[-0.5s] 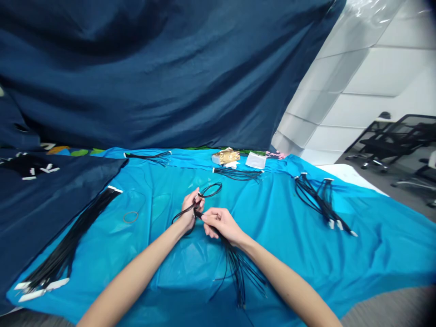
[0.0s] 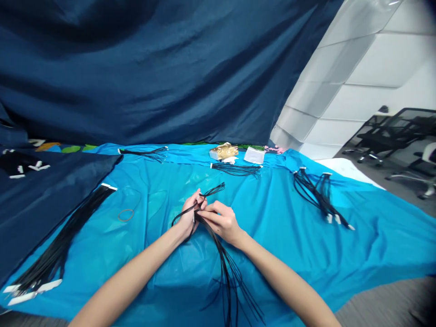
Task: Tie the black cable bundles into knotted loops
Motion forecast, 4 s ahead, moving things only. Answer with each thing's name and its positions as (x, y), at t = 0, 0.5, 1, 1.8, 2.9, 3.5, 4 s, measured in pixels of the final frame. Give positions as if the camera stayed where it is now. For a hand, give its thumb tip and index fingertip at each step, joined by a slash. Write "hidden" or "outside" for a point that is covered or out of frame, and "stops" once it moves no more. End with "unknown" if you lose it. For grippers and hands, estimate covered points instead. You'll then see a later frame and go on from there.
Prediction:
left hand: (201, 189)/(200, 203) (201, 188)/(200, 203) (200, 187)/(200, 201) (190, 189)/(199, 202) (189, 188)/(198, 201) (193, 191)/(201, 206) (194, 191)/(201, 206)
right hand: (203, 218)/(196, 215) (201, 217)/(195, 216) (226, 196)/(222, 198) (212, 204)/(211, 206) (210, 208)/(209, 208) (208, 205)/(205, 202) (207, 206)/(206, 204)

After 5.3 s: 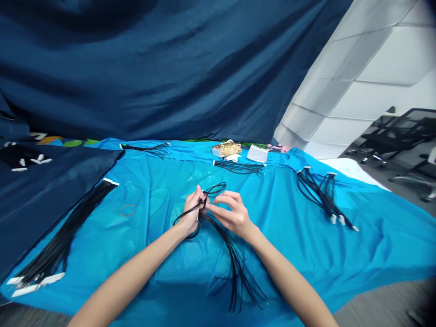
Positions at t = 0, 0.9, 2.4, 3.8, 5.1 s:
left hand: (200, 184)/(204, 200) (202, 184)/(205, 201) (191, 186)/(201, 201) (194, 181)/(199, 198) (202, 183)/(203, 199)
right hand: (213, 211)/(207, 206) (228, 194)/(223, 192) (215, 203)/(215, 211) (215, 206)/(208, 197) (205, 216)/(201, 213)

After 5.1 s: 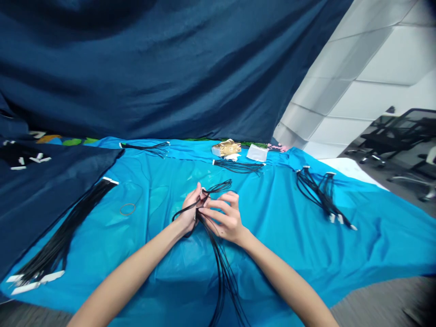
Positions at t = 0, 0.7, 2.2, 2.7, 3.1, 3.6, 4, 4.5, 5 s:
left hand: (202, 182)/(203, 197) (193, 183)/(200, 199) (203, 188)/(205, 204) (204, 187)/(206, 203) (201, 186)/(205, 203) (204, 187)/(206, 204) (204, 188)/(205, 204) (205, 189)/(205, 205) (193, 178)/(197, 194)
right hand: (205, 215)/(201, 212) (225, 196)/(222, 191) (210, 205)/(207, 200) (212, 202)/(208, 199) (211, 203)/(207, 200) (211, 203)/(206, 201) (210, 203)/(208, 201) (210, 204)/(206, 202) (209, 214)/(202, 208)

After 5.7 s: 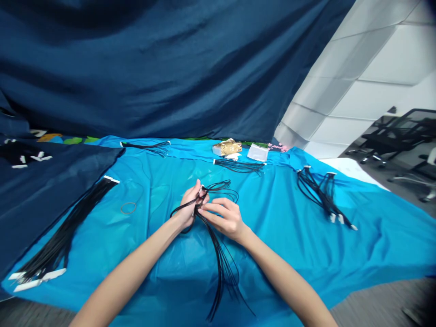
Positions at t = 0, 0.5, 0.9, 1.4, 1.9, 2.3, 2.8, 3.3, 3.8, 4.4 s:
black cable bundle with white connector: (200, 214) (202, 214) (202, 212) (201, 212) (203, 213) (207, 219) (200, 211) (198, 212) (197, 217) (198, 217)
left hand: (200, 178)/(203, 196) (201, 179)/(203, 197) (195, 181)/(201, 199) (190, 182)/(198, 198) (193, 184)/(200, 200) (201, 188)/(204, 205) (195, 178)/(198, 195) (196, 179)/(199, 195) (202, 182)/(203, 200) (203, 180)/(203, 200)
right hand: (206, 216)/(199, 214) (225, 197)/(219, 195) (222, 197)/(220, 196) (216, 201)/(216, 206) (214, 200)/(214, 205) (211, 205)/(209, 203) (214, 215)/(204, 214) (208, 213)/(202, 211) (203, 216)/(200, 218) (203, 218)/(199, 219)

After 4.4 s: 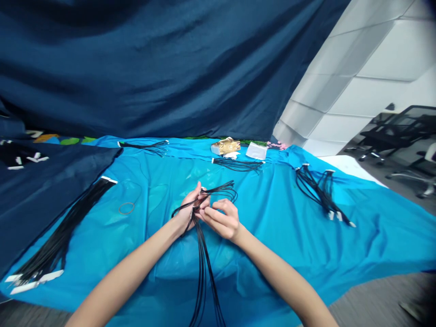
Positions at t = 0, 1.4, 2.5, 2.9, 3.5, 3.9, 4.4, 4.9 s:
left hand: (201, 180)/(201, 199) (186, 181)/(196, 195) (189, 183)/(199, 198) (191, 183)/(200, 198) (191, 183)/(201, 199) (195, 184)/(202, 200) (196, 184)/(202, 200) (196, 177)/(199, 195)
right hand: (201, 217)/(197, 218) (216, 200)/(212, 196) (211, 199)/(208, 196) (206, 200)/(205, 199) (207, 199)/(205, 199) (207, 201)/(204, 198) (208, 201)/(203, 197) (204, 216)/(198, 212)

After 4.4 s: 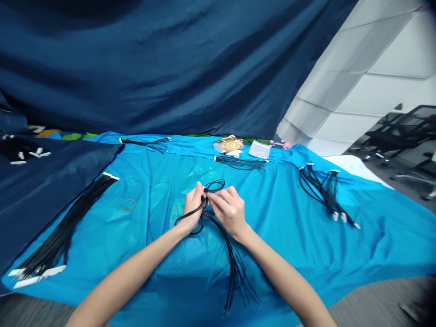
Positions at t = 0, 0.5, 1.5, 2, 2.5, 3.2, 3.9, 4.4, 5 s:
black cable bundle with white connector: (205, 213) (198, 212) (201, 213) (203, 212) (203, 210) (204, 212) (206, 216) (195, 209) (197, 214)
left hand: (199, 182)/(204, 198) (198, 175)/(202, 193) (208, 181)/(207, 196) (201, 179)/(204, 196) (194, 180)/(202, 195) (196, 181)/(203, 196) (203, 181)/(204, 199) (194, 173)/(198, 191) (204, 178)/(204, 196)
right hand: (211, 200)/(206, 195) (207, 215)/(201, 210) (206, 214)/(200, 211) (251, 179)/(251, 169) (214, 198)/(215, 203) (214, 198)/(212, 205) (212, 201)/(206, 198) (210, 219)/(204, 216) (205, 218)/(197, 214)

